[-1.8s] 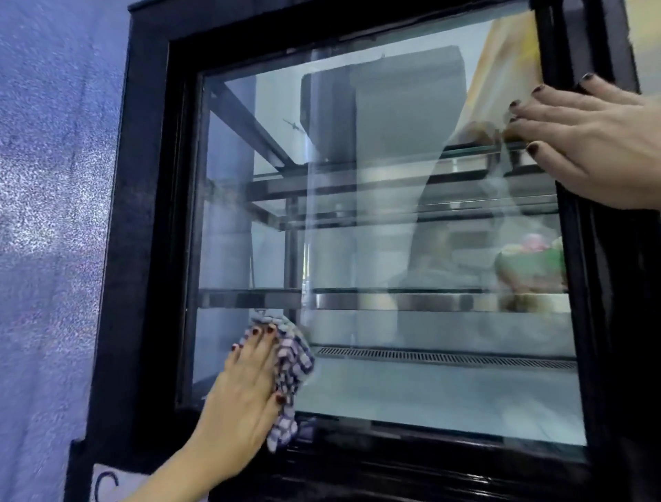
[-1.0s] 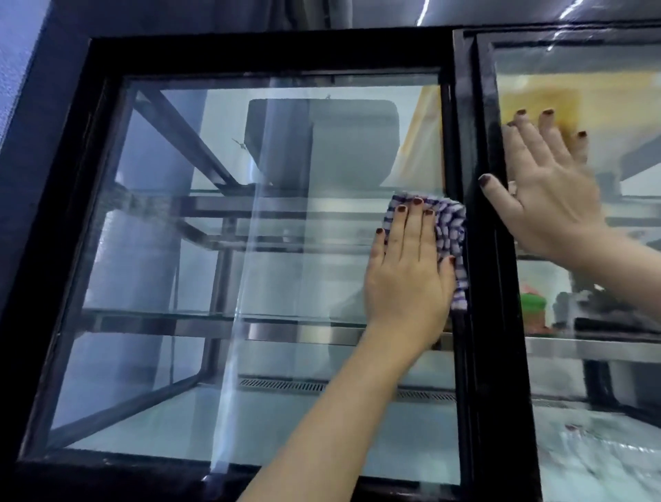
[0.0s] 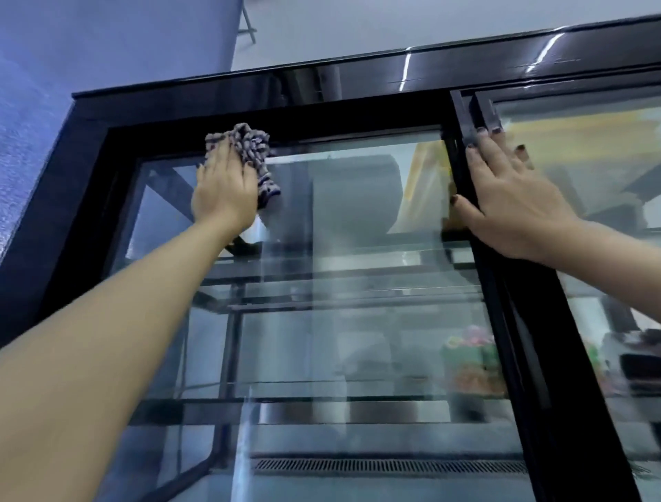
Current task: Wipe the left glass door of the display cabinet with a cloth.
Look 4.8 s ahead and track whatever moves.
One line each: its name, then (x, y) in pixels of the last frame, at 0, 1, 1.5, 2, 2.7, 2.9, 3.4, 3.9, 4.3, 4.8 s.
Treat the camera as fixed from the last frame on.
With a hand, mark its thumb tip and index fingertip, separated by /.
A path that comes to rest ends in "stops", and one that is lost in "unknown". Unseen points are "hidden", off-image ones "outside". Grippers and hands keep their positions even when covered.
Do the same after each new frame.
purple and white checkered cloth: (244, 160) (179, 472) (466, 331) (424, 132) (194, 158) (132, 195) (121, 485) (182, 191) (192, 157) (138, 207)
left hand: (242, 160)/(228, 133) (178, 489)/(160, 424) (477, 346)/(442, 292) (425, 131)/(413, 103) (191, 163)/(175, 144) (127, 204)/(111, 190) (123, 492)/(115, 437) (182, 187)/(160, 162) (191, 158)/(169, 135) (137, 211)/(114, 191)
right hand: (454, 190)/(471, 138) (452, 285)/(444, 240) (509, 246)/(511, 189) (516, 243)/(514, 188) (428, 178)/(446, 128) (427, 184)/(444, 130) (429, 248)/(433, 201) (429, 248)/(432, 210) (425, 251)/(422, 204) (429, 253)/(428, 210)

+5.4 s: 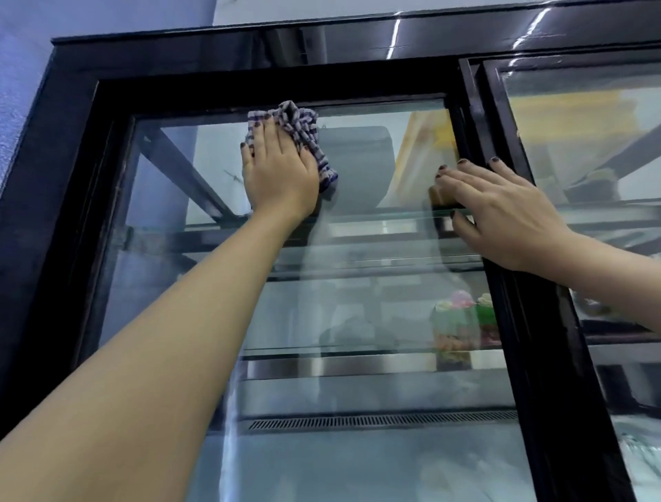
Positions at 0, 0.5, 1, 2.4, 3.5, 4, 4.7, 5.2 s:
purple and white checkered cloth: (293, 145) (264, 136) (136, 171) (251, 417) (379, 409) (411, 142) (477, 272) (484, 426)
left hand: (295, 146)/(269, 115) (268, 139)/(243, 108) (148, 173)/(116, 159) (283, 426)/(241, 366) (405, 417)/(358, 366) (428, 144)/(390, 113) (489, 284)/(467, 237) (487, 459)/(462, 383)
right hand: (453, 209)/(439, 173) (450, 214)/(435, 171) (448, 216)/(432, 179) (450, 252)/(430, 213) (499, 214)/(495, 168) (527, 211)/(527, 165) (559, 224)/(540, 182) (555, 247)/(541, 204)

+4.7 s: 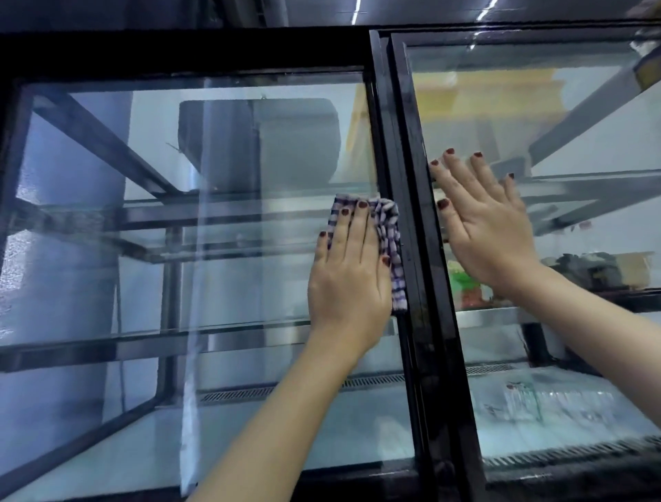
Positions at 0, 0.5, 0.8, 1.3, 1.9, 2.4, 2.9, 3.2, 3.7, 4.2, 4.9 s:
purple and white checkered cloth: (374, 244) (370, 381) (103, 377) (28, 149) (362, 114) (371, 220) (135, 107) (26, 210) (365, 213) (2, 304) (375, 366)
left hand: (382, 255)/(368, 210) (370, 408)/(356, 345) (99, 389)/(77, 340) (31, 151)/outside (373, 125)/(360, 90) (379, 231)/(366, 190) (134, 115)/(111, 86) (43, 220)/(18, 229) (373, 223)/(361, 178) (18, 324)/outside (383, 387)/(360, 336)
right hand: (443, 198)/(434, 157) (432, 220)/(434, 179) (385, 228)/(421, 174) (370, 202)/(405, 156) (417, 196)/(432, 148) (434, 218)/(448, 174) (425, 221)/(440, 174) (423, 236)/(437, 189) (426, 240)/(437, 196) (427, 269)/(433, 221) (429, 274)/(433, 225)

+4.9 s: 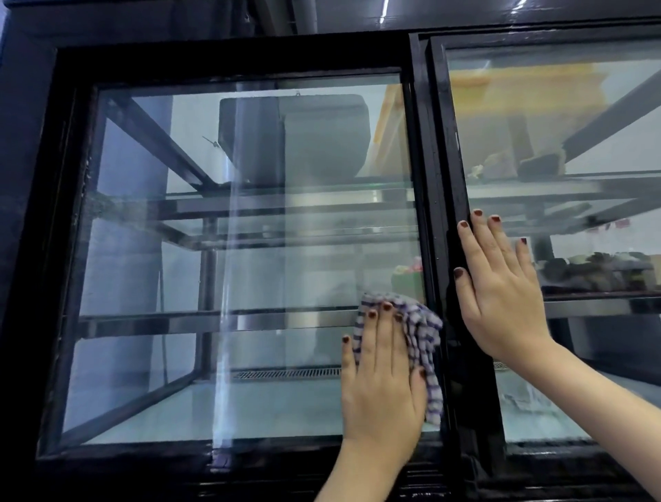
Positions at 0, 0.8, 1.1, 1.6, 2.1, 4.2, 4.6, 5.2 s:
purple and white checkered cloth: (406, 350) (82, 422) (190, 462) (414, 468) (371, 465) hidden hidden hidden
left hand: (413, 368)/(392, 322) (91, 434)/(95, 398) (164, 481)/(203, 432) (401, 499)/(424, 442) (348, 499)/(380, 447) unknown
right hand: (461, 267)/(465, 222) (461, 270)/(464, 226) (461, 271)/(464, 226) (464, 269)/(464, 222) (466, 269)/(465, 225) (412, 416)/(413, 354) unknown

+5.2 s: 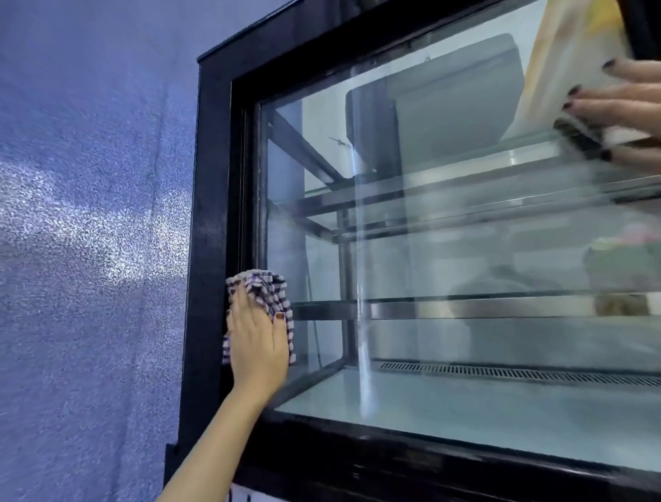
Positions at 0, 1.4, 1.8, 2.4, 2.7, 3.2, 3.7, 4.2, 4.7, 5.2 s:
purple and white checkered cloth: hidden hidden hidden hidden (359, 70) (305, 137) (274, 49) outside outside outside

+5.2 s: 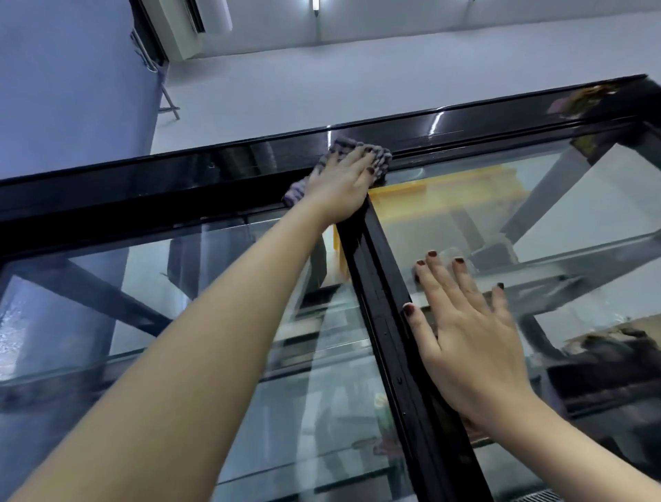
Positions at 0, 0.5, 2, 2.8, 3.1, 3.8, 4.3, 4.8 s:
purple and white checkered cloth: (343, 172) (334, 178) outside outside outside outside outside outside
left hand: (366, 164)/(370, 148) (353, 170)/(347, 148) outside outside outside outside outside outside
right hand: (417, 301)/(425, 246) (426, 301)/(429, 250) outside outside outside outside outside outside

